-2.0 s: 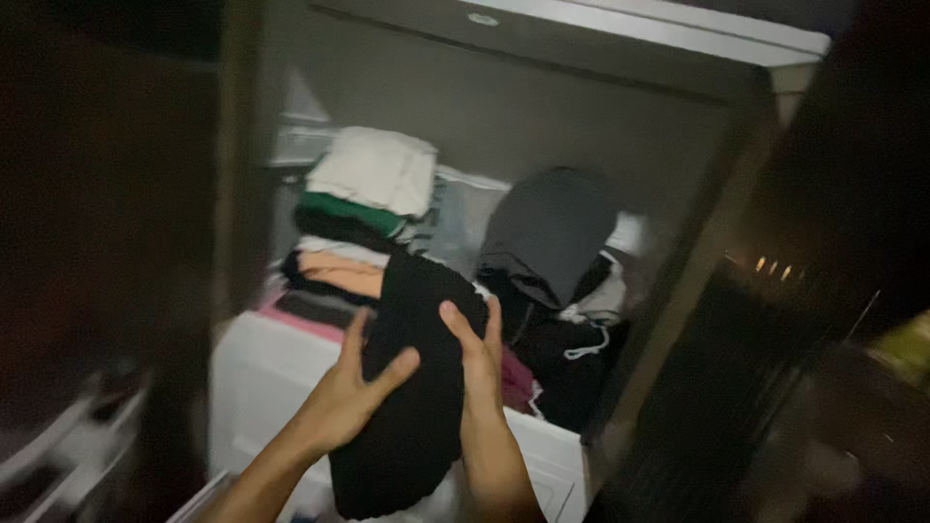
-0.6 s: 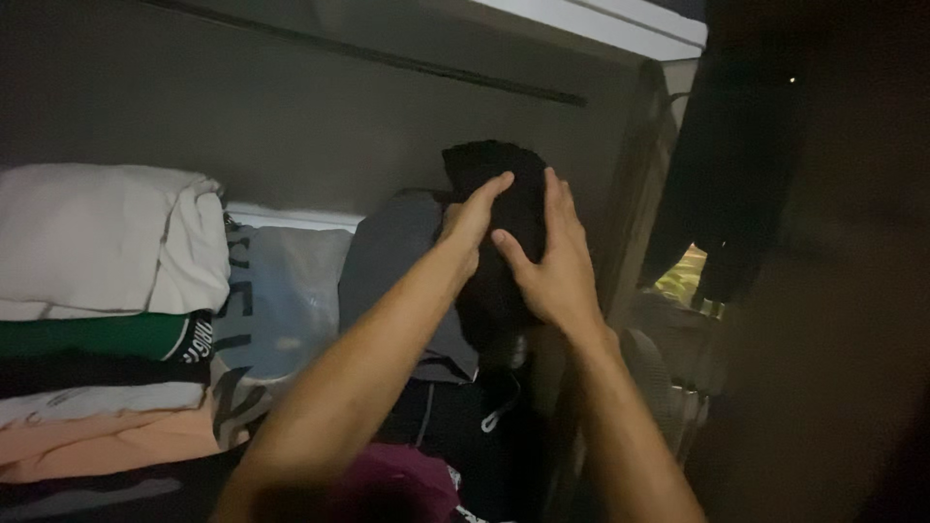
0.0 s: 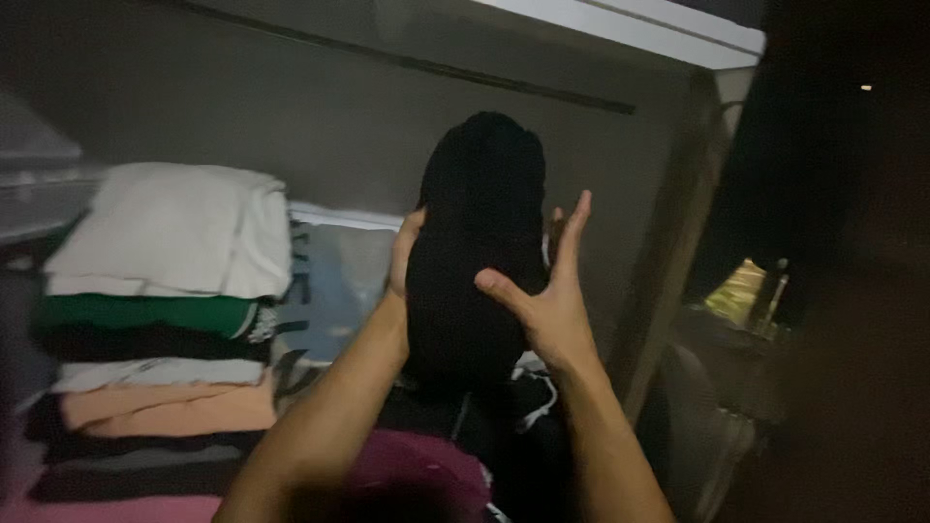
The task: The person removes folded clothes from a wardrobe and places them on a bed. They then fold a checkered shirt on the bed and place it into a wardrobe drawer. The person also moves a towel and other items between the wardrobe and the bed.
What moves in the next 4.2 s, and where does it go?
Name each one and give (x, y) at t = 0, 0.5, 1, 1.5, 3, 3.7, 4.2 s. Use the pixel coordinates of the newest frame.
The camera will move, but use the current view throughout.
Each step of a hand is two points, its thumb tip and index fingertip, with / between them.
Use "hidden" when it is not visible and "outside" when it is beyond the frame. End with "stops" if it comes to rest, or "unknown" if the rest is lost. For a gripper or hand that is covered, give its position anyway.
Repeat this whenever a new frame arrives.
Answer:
folded black garment: (477, 250) (404, 266) (356, 366) hidden hidden hidden hidden
left hand: (429, 206)/(480, 215) (345, 236)/(403, 226) (255, 327)/(338, 285) unknown
right hand: (478, 282)/(594, 196) (417, 345)/(552, 230) (340, 493)/(501, 303) unknown

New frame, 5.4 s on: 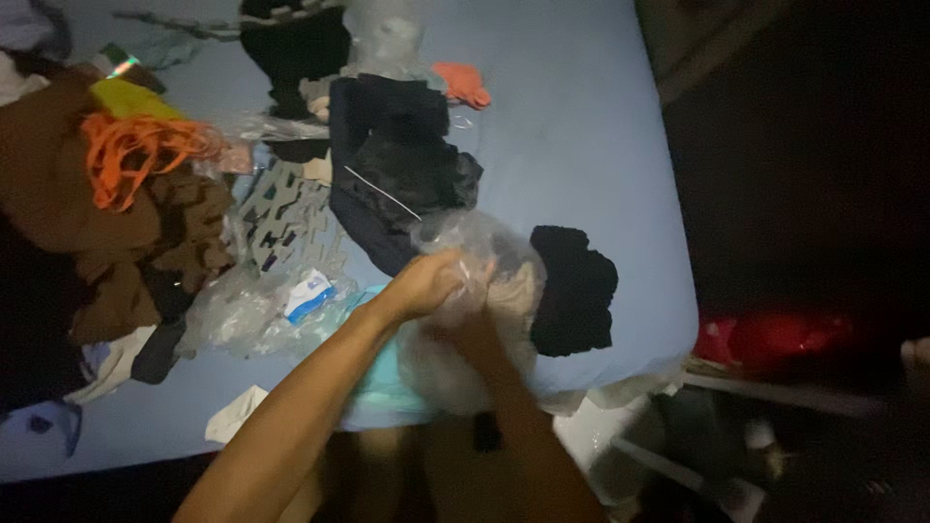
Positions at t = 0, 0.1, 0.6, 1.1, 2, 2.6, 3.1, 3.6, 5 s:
clear plastic bag of clothes: (472, 308) (470, 310) (475, 305) (474, 311) (462, 336) (403, 442) outside hidden hidden
left hand: (464, 280)/(466, 267) (467, 284)/(474, 236) (470, 268)/(457, 258) (489, 324)/(491, 241) (484, 291)/(478, 262) (465, 283)/(453, 299) outside unknown
right hand: (420, 343)/(474, 276) (435, 307)/(490, 272) (457, 329)/(503, 280) (506, 264)/(549, 241) (435, 363)/(518, 317) (411, 406)/(535, 354) outside unknown

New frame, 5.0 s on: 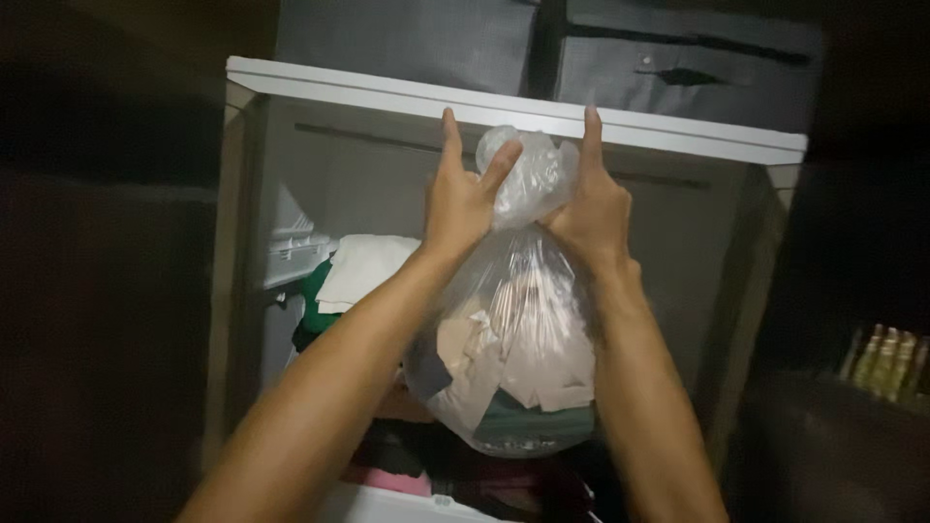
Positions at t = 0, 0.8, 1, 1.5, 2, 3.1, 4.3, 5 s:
clear plastic bag of clothes: (509, 327) (487, 356) (486, 359) (483, 369) (495, 370) (513, 260) (500, 274) (512, 283)
folded dark grey garment: (601, 296) (601, 296) (601, 296) (601, 296) (601, 296) (601, 296) (601, 296) (562, 358)
left hand: (520, 148)/(439, 109) (499, 263)/(456, 209) (511, 331)/(471, 226) (500, 308)/(462, 233) (490, 281)/(432, 221) (495, 241)/(482, 206) (570, 395)/(529, 296) (569, 422)/(575, 325)
right hand: (522, 196)/(601, 106) (509, 277)/(533, 202) (500, 285)/(534, 205) (495, 288)/(525, 206) (519, 347)/(587, 266) (534, 246)/(577, 207) (546, 296)/(585, 226) (579, 346)/(620, 289)

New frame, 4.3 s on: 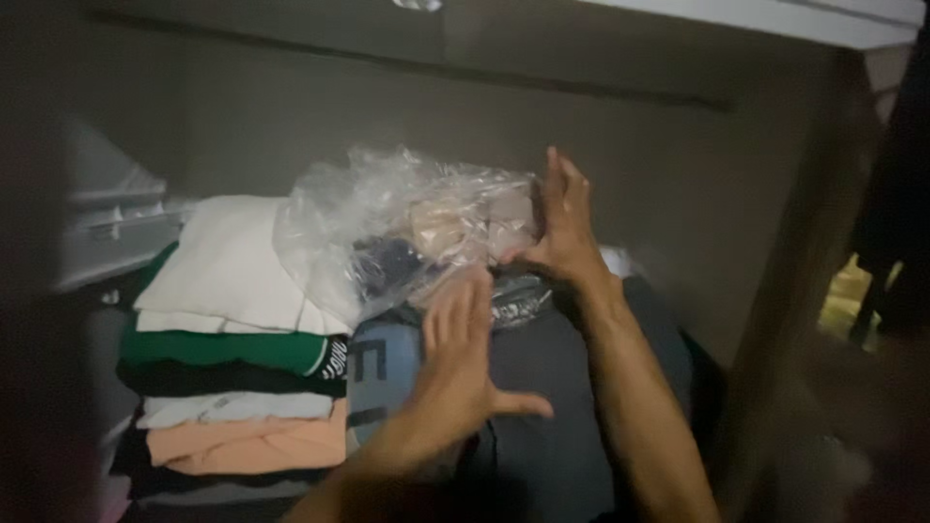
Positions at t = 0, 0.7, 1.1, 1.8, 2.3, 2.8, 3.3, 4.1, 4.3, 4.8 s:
clear plastic bag of clothes: (429, 244) (450, 261) (450, 261) (390, 225) (406, 213) (408, 219) (413, 218) (423, 234) (419, 231) (393, 242)
folded dark grey garment: (567, 407) (557, 435) (583, 430) (537, 331) (547, 331) (549, 340) (552, 356) stops
left hand: (546, 414)/(476, 272) (542, 443)/(545, 308) (540, 450)/(564, 319) (486, 284)/(452, 200) (463, 318)/(455, 215) (452, 317)/(461, 253) (442, 215)/(435, 146) (423, 259)/(392, 172) (423, 251)/(383, 160) (484, 412)/(434, 268)
right hand: (498, 262)/(552, 152) (551, 336)/(609, 250) (570, 503)/(655, 384) (547, 378)/(557, 285) (516, 340)/(578, 256) (491, 317)/(516, 275) (451, 268)/(464, 227) (460, 279)/(521, 218) (484, 283)/(527, 221) (499, 428)/(572, 341)

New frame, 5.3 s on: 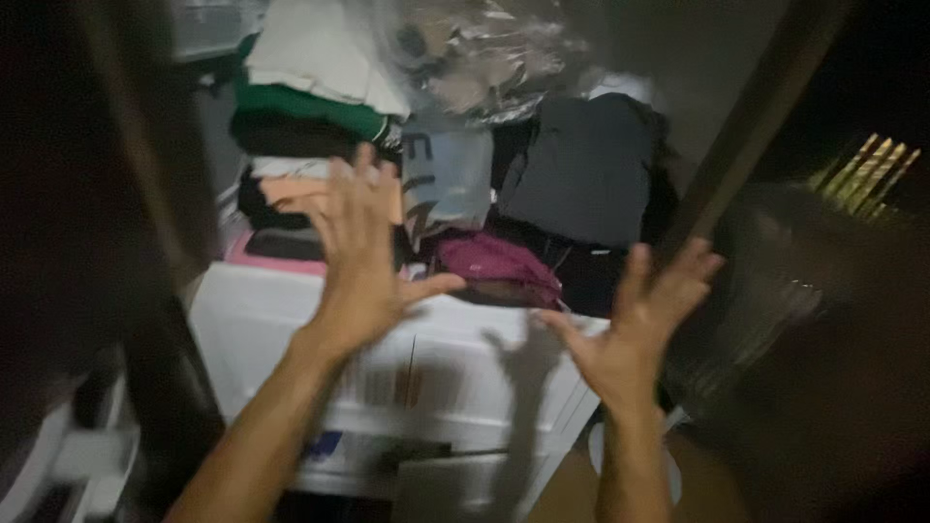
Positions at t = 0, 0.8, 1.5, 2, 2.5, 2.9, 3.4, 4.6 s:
left tinted wardrobe door: (73, 203) outside outside (215, 171) (330, 135) (324, 135) (326, 143) hidden
right tinted wardrobe door: (821, 232) (773, 237) (623, 163) (599, 171) (622, 154) (620, 167) (617, 166) hidden
left hand: (461, 290)/(384, 164) outside (250, 405)/(49, 314) (358, 370)/(266, 256) (430, 311)/(420, 250) (435, 315)/(425, 265) (435, 306)/(419, 258) unknown
right hand: (538, 324)/(641, 248) (699, 444)/(895, 467) (342, 429)/(448, 347) (361, 369)/(448, 280) (456, 336)/(462, 266) (435, 331)/(456, 270) (430, 319)/(477, 258) unknown

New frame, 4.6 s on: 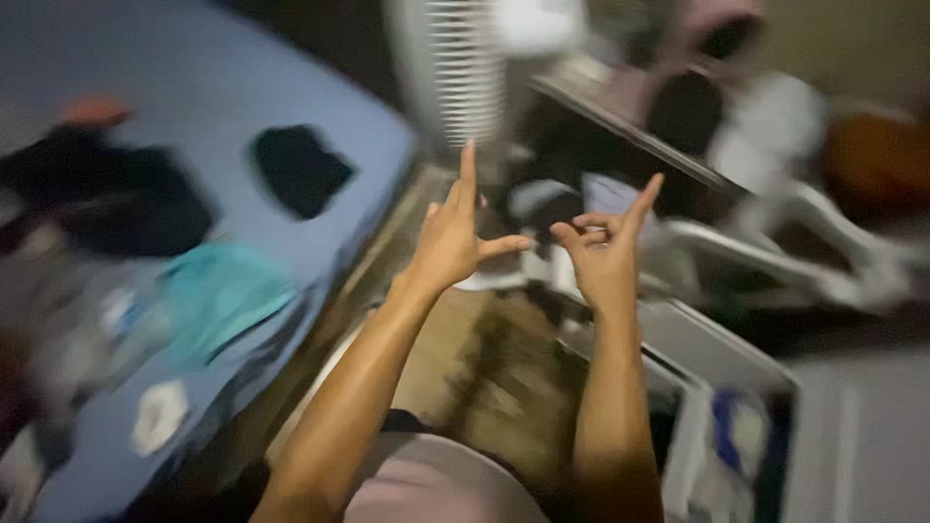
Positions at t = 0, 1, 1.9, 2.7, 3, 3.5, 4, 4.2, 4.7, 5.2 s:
left hand: (527, 253)/(460, 145) (157, 353)/outside (112, 324)/outside (372, 268)/(304, 165) (521, 312)/(523, 198) (768, 478)/(845, 386) outside outside outside outside
right hand: (557, 229)/(665, 183) (149, 301)/(151, 166) (120, 312)/(121, 166) (373, 252)/(462, 182) (545, 310)/(661, 303) (793, 477)/outside outside outside outside outside

